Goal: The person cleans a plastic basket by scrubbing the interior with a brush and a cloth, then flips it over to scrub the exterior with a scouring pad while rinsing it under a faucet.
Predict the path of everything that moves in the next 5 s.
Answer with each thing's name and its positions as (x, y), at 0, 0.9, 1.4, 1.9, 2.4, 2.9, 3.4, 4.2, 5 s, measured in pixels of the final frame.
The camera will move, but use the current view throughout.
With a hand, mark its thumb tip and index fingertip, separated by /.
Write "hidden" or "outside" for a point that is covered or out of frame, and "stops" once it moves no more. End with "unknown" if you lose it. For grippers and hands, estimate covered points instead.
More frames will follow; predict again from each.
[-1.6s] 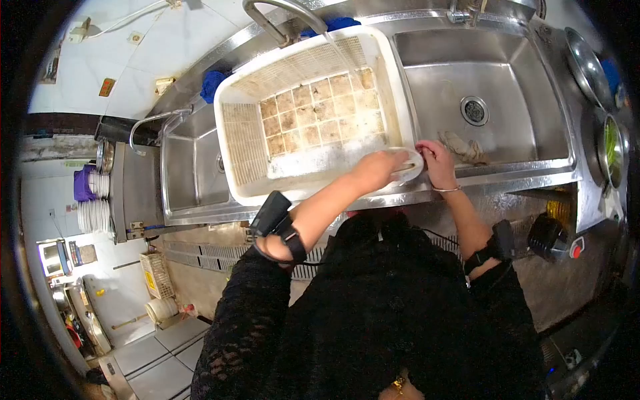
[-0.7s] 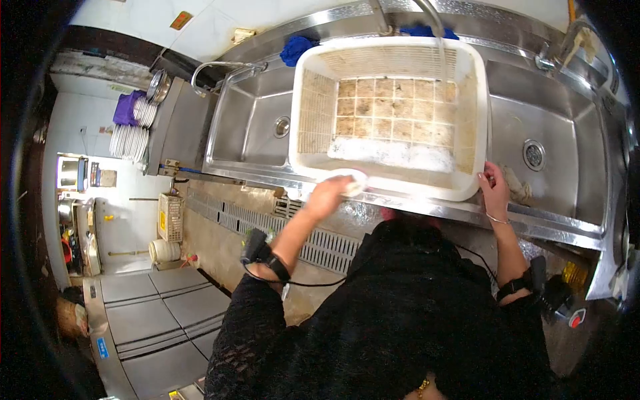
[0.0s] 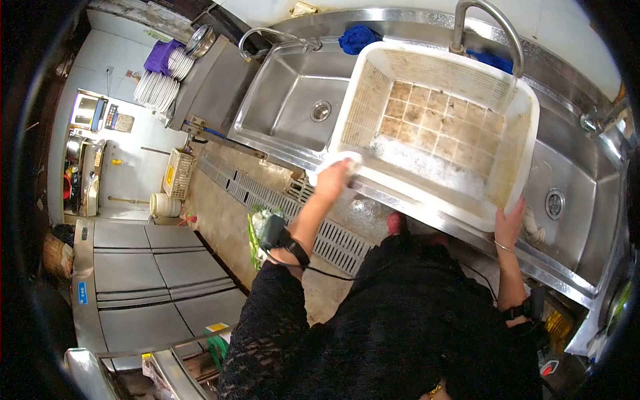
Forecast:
white scrub brush with pink bristles: (338, 167) (336, 122) (377, 40) (356, 54) (321, 153) (324, 153) (326, 160) (413, 99) (478, 157)
blue cloth: (491, 61) (491, 61) (491, 61) (491, 61) (491, 61) (491, 61) (496, 64) (574, 68) (516, 156)
left hand: (351, 174)/(348, 159) (340, 126)/(344, 120) (384, 45)/(377, 36) (357, 54)/(354, 47) (324, 151)/(315, 145) (325, 148)/(317, 147) (327, 158)/(317, 157) (410, 84)/(424, 63) (476, 143)/(494, 124)
right hand: (502, 208)/(522, 195) (504, 208)/(522, 196) (505, 206)/(523, 195) (505, 207)/(524, 194) (503, 63)/(512, 61) (518, 83)/(524, 84) (513, 71)/(511, 62) (560, 18)/(563, 24) (510, 125)/(503, 130)

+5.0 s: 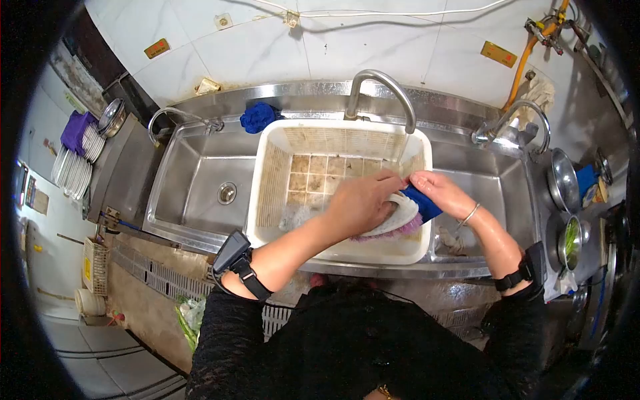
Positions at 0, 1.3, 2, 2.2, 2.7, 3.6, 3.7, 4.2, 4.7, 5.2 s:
white scrub brush with pink bristles: (392, 217) (351, 217) (334, 193) (358, 121) (371, 57) (322, 103) (302, 131) (291, 223) (316, 211) (317, 197)
blue cloth: (421, 203) (372, 225) (389, 204) (408, 161) (401, 89) (387, 115) (385, 116) (389, 124) stops
left hand: (387, 206)/(400, 188) (362, 198)/(365, 198) (341, 174)/(342, 167) (370, 99)/(362, 96) (377, 37)/(369, 35) (321, 85)/(320, 82) (299, 111)/(298, 110) (293, 211)/(290, 209) (322, 217)/(321, 207) (314, 199)/(315, 189)
right hand: (412, 181)/(406, 185) (395, 217)/(390, 203) (438, 187)/(437, 179) (467, 129)/(464, 126) (437, 61)/(436, 68) (392, 99)/(399, 93) (392, 96)/(400, 91) (434, 155)/(441, 144) (464, 261)/(481, 257) (459, 251)/(475, 253)

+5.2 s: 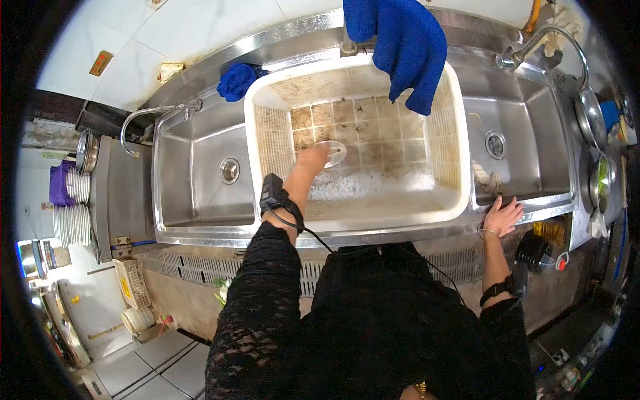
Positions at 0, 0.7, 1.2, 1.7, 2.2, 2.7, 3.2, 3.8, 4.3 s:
white scrub brush with pink bristles: (329, 154) (331, 136) (319, 137) (295, 131) (320, 147) (315, 169) (319, 152) (315, 154) (312, 176)
left hand: (327, 157)/(326, 145) (328, 144)/(328, 133) (328, 138)/(322, 125) (312, 129)/(311, 123) (319, 143)/(316, 136) (318, 159)/(311, 147) (322, 151)/(316, 139) (317, 157)/(309, 149) (311, 166)/(306, 162)

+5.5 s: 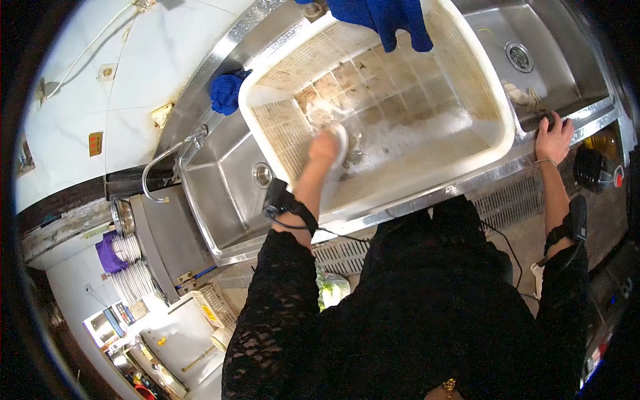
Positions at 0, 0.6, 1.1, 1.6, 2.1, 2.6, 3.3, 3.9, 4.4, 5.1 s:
white scrub brush with pink bristles: (335, 144) (381, 124) (394, 108) (393, 124) (395, 156) (376, 171) (374, 155) (383, 158) (329, 191) (352, 151)
left hand: (334, 133)/(324, 133) (377, 122)/(375, 115) (390, 112)/(387, 101) (396, 127)/(390, 112) (409, 158)/(411, 139) (393, 163)/(391, 148) (381, 149)/(379, 137) (392, 151)/(384, 137) (338, 185)/(329, 174) (359, 153)/(353, 142)

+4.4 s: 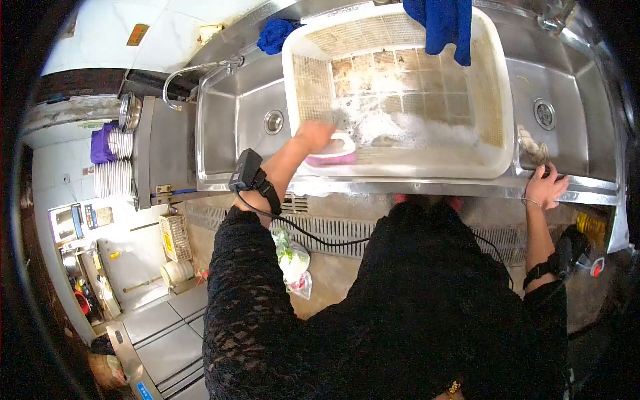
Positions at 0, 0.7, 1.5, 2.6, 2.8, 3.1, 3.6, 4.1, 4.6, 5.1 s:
white scrub brush with pink bristles: (331, 149) (365, 126) (352, 113) (328, 142) (325, 141) (270, 121) (276, 125) (264, 119) (266, 125) (261, 130)
blue cloth: (442, 24) (442, 24) (442, 24) (337, 28) (303, 20) (334, 12) stops
left hand: (341, 146)/(337, 134) (370, 129)/(368, 119) (346, 123)/(339, 110) (334, 160)/(327, 150) (333, 157)/(325, 145) (278, 131)/(266, 129) (295, 126)/(278, 121) (282, 124)/(278, 118) (288, 133)/(272, 117) (288, 139)/(273, 120)
right hand: (542, 165)/(552, 164) (543, 165)/(552, 164) (543, 150)/(557, 145) (306, 24)/(321, 5) (271, 36)/(290, 7) (401, 47)/(397, 24) (495, 106)/(506, 105) (502, 101)/(507, 99) (496, 90)/(509, 59) outside

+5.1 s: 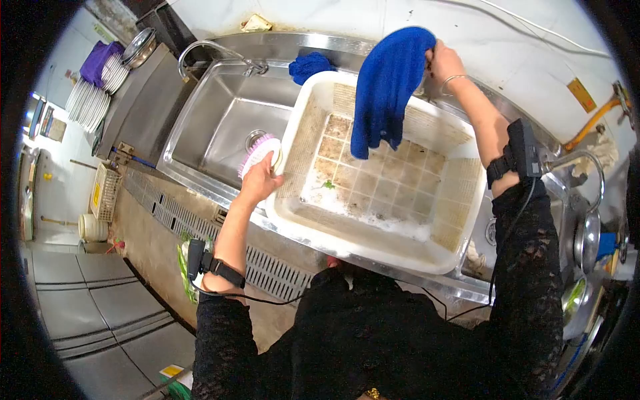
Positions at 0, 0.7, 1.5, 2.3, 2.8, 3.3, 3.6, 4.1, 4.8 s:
white scrub brush with pink bristles: (261, 157) (272, 153) (267, 158) (268, 159) (269, 154) (267, 161) (267, 159) (331, 185) (369, 220)
curved steel faucet: (416, 46) (419, 54) (418, 63) (418, 63) (418, 63) (418, 63) (418, 63) hidden hidden
left hand: (282, 180)/(275, 153) (288, 172)/(282, 148) (287, 178)/(284, 157) (285, 175)/(283, 157) (290, 167)/(281, 154) (289, 174)/(280, 164) (285, 170)/(279, 163) (336, 198)/(346, 188) (382, 230)/(390, 222)
right hand: (424, 50)/(435, 50) (426, 66)/(438, 65) (439, 116)/(442, 116) (445, 112)/(453, 120) (454, 126)/(459, 117) (473, 196)/(495, 179) (457, 228)/(468, 217) (460, 253)/(472, 243) (453, 252)/(469, 242)

